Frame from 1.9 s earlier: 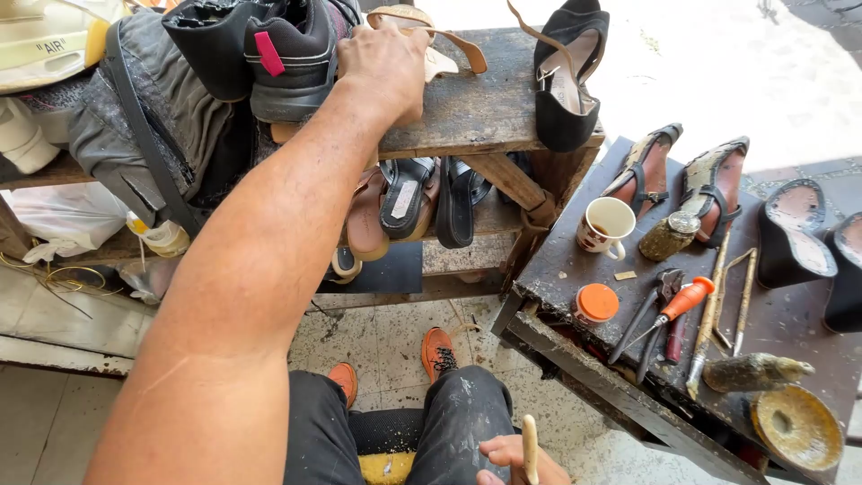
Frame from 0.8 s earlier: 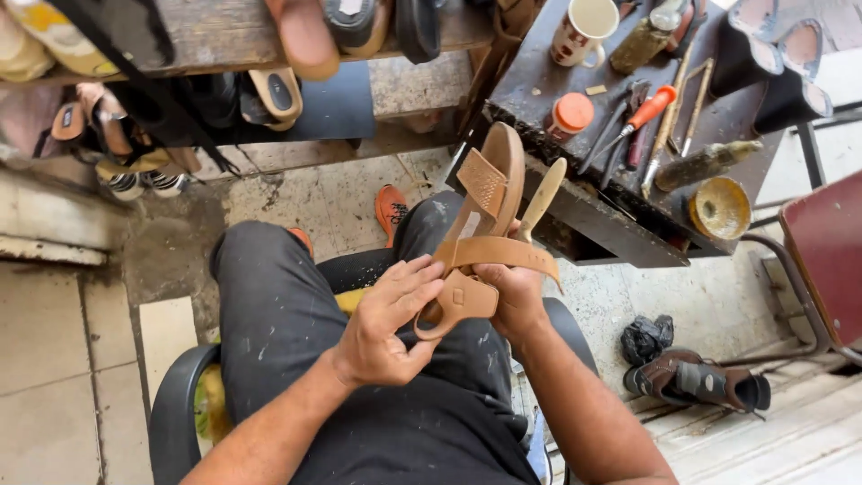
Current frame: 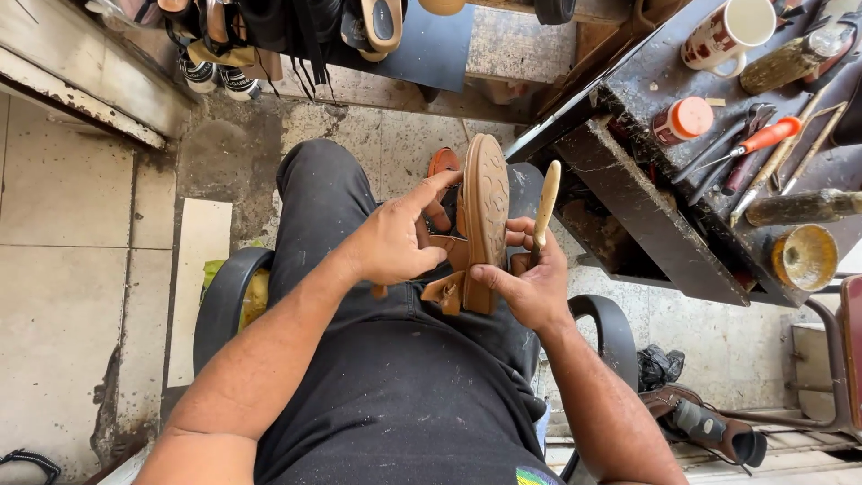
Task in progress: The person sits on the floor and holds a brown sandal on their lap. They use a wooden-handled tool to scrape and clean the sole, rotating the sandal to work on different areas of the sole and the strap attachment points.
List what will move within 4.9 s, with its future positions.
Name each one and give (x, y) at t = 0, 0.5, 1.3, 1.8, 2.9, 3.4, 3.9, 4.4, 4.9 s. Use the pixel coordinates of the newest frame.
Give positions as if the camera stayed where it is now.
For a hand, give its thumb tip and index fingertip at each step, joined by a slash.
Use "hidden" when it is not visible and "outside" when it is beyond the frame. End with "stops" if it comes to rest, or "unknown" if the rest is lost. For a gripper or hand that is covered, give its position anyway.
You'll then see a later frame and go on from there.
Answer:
brown leather sandal: (477, 226) (459, 225) (434, 251) (434, 250) (435, 247) (441, 237) (418, 238) (410, 237) (406, 239)
wooden-handled knife: (540, 237) (512, 248) (482, 244) (479, 248) (492, 252) (485, 261) (557, 243) (508, 269) (523, 306)
left hand: (438, 252)/(454, 168) (442, 239)/(441, 198) (438, 237)/(437, 212) (440, 242)/(438, 214) (425, 247)/(430, 215) (429, 242)/(422, 217) (399, 203)/(387, 215) (381, 198)/(375, 202) (373, 203)/(373, 202)
right hand: (473, 268)/(510, 222) (457, 270)/(494, 230) (454, 284)/(454, 246) (460, 281)/(454, 248) (449, 291)/(464, 250) (436, 283)/(465, 247) (536, 239)/(495, 244) (446, 242)/(452, 248) (472, 287)/(466, 283)

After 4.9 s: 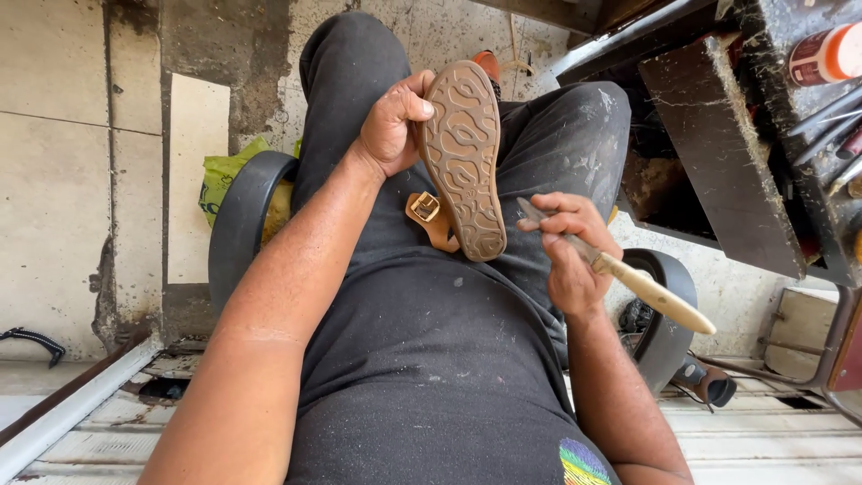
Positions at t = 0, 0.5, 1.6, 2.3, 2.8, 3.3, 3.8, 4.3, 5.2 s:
brown leather sandal: (462, 162) (470, 157) (486, 171) stops
wooden-handled knife: (612, 264) (581, 196) (609, 190) (619, 205) (646, 238) (642, 237) (638, 237) (631, 234) (627, 237)
left hand: (429, 110)/(429, 109) (458, 111)/(440, 108) (505, 86)/(520, 58) (519, 49)/(482, 76) (529, 56)/(479, 61) (532, 58)/(482, 64) (524, 72)/(482, 77) (531, 72)/(485, 68) (530, 74)/(485, 71)
right hand: (550, 233)/(541, 227) (501, 170)/(501, 168) (525, 150)/(533, 148) (579, 164)/(573, 172) (604, 196)/(592, 187) (605, 197)/(589, 182) (594, 196)/(586, 180) (586, 198)/(579, 181) (586, 196)/(574, 184)

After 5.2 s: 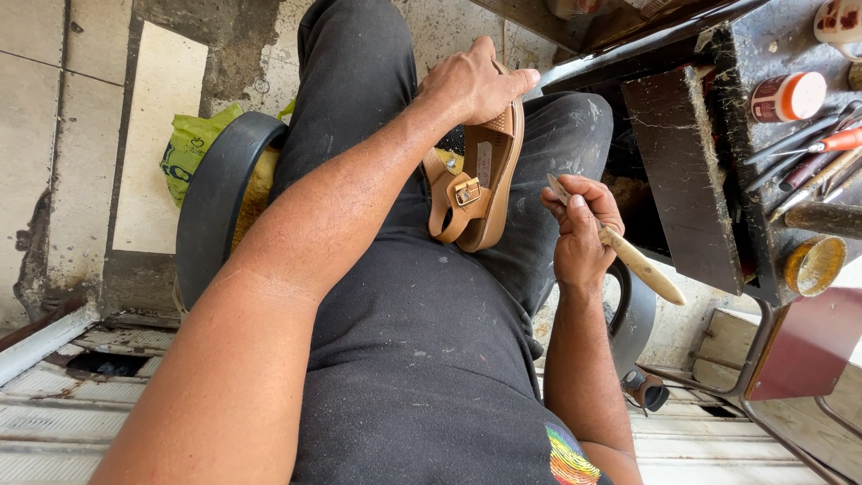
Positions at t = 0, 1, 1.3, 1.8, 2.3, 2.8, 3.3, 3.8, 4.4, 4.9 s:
brown leather sandal: (488, 160) (487, 161) (494, 154) (480, 148) (459, 149) (467, 146) (502, 154) (513, 176) (527, 178) (500, 168)
wooden-handled knife: (610, 238) (606, 239) (606, 237) (579, 219) (540, 191) (602, 198) (565, 152) (565, 138) (569, 130) (561, 153)
left hand: (537, 73)/(491, 65) (536, 71)/(494, 77) (547, 66)/(518, 55) (494, 36)/(515, 54) (436, 17)/(492, 48) (524, 65)/(518, 68) (551, 120)/(551, 61) (566, 128)/(553, 121) (573, 132)/(559, 121) (538, 146)/(515, 119)
right hand: (576, 197)/(566, 185) (568, 197)/(560, 187) (569, 198)/(559, 185) (524, 177)/(520, 170) (491, 148)/(490, 146) (546, 168)/(547, 177) (506, 165)/(527, 147) (516, 167)/(520, 154) (530, 172)/(523, 152) (500, 169)/(518, 143)

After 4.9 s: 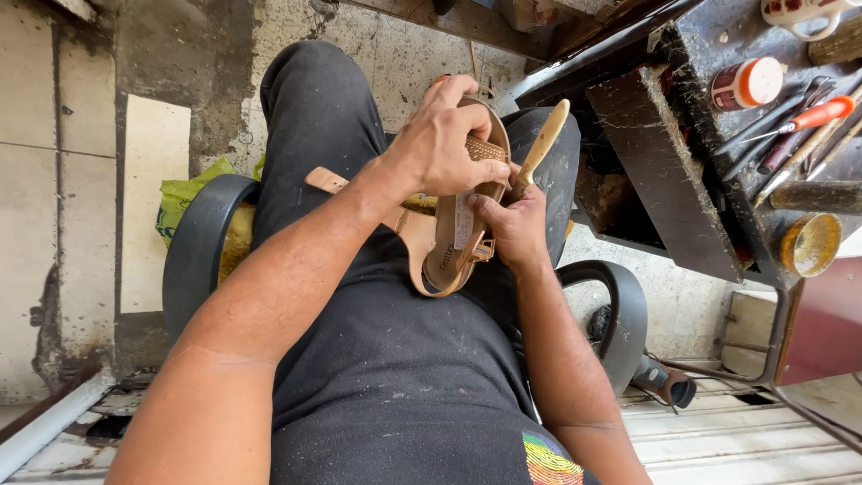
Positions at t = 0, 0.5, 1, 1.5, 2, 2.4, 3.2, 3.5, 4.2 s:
brown leather sandal: (467, 197) (469, 200) (467, 199) (468, 201) (467, 200) (468, 201) (456, 198) (451, 200) (449, 206)
wooden-handled knife: (525, 174) (524, 181) (522, 180) (522, 184) (519, 190) (518, 196) (513, 216) (512, 211) (627, 227)
left hand: (499, 172)/(472, 149) (484, 169)/(459, 159) (485, 170)/(467, 160) (488, 174)/(472, 161) (491, 176)/(482, 168) (485, 179)/(477, 169) (468, 191)/(459, 160) (459, 188)/(456, 161) (445, 210)/(463, 125)
right hand: (468, 196)/(482, 169) (465, 203)/(479, 165) (460, 203)/(484, 155) (461, 204)/(486, 153) (457, 210)/(485, 153) (454, 216)/(484, 157) (458, 226)/(490, 167) (458, 224)/(485, 171) (620, 218)/(562, 245)

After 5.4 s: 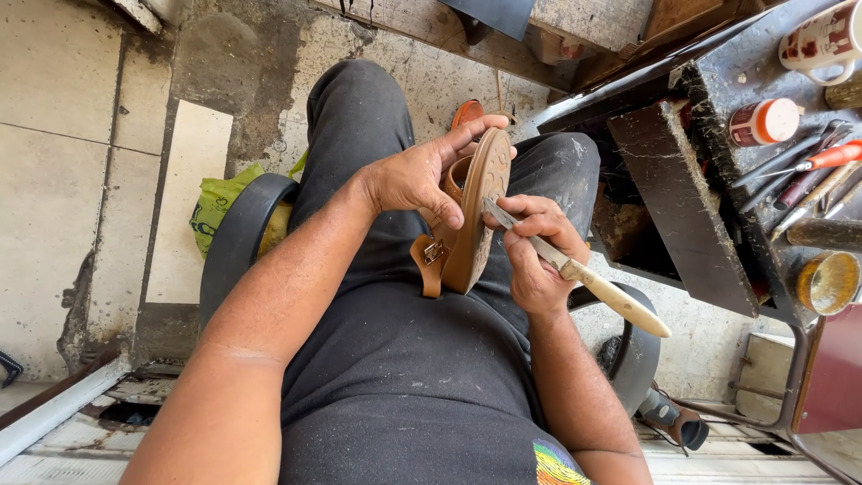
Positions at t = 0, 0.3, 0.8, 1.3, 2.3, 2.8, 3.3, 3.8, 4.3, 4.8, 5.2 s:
brown leather sandal: (470, 213) (464, 207) (464, 204) (464, 204) (451, 198) (450, 200) (449, 202) stops
wooden-handled knife: (572, 268) (562, 253) (557, 243) (560, 234) (518, 214) (516, 222) (514, 227) (511, 236) (509, 246) (509, 253) (511, 255)
left hand: (457, 230)/(503, 117) (451, 222)/(490, 111) (452, 217)/(487, 113) (459, 215)/(486, 114) (459, 117)/(476, 121) (459, 118)/(476, 124) (456, 121)/(473, 126) stops
right hand: (511, 229)/(520, 232) (502, 214)/(512, 217) (499, 202)/(509, 205) (498, 195)/(506, 197) (463, 178)/(466, 181) (464, 186)/(465, 191) (465, 191)/(465, 197) (463, 199)/(463, 204) (463, 206)/(461, 212) (465, 212)/(464, 222) (464, 217)/(465, 227)

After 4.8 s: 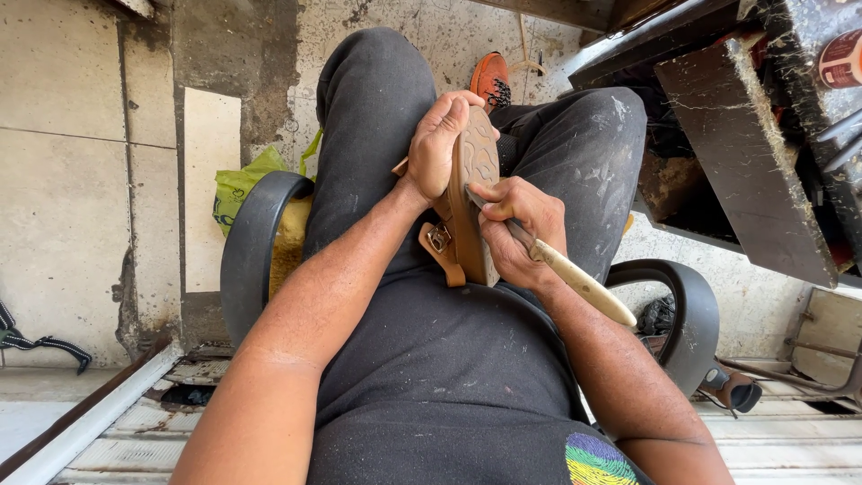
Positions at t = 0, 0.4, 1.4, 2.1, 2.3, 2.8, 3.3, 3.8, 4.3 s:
brown leather sandal: (467, 195) (469, 196) (469, 199) (471, 195) (483, 193) (483, 196) (494, 195) stops
wooden-handled knife: (540, 249) (543, 253) (544, 264) (549, 265) (584, 263) (571, 283) (622, 273) (593, 238) (582, 244)
left hand: (468, 100)/(490, 105) (470, 99)/(491, 104) (475, 103)/(495, 107) (466, 88)/(491, 100) (476, 141)/(501, 89) (483, 209)/(504, 91) (486, 204)/(511, 91) stops
right hand: (487, 205)/(487, 217) (487, 211)/(489, 223) (489, 222)/(497, 237) (494, 223)/(500, 236) (520, 222)/(521, 230) (512, 234)/(516, 245) (541, 224)/(548, 229) (527, 187)/(536, 194) (524, 187)/(526, 194)

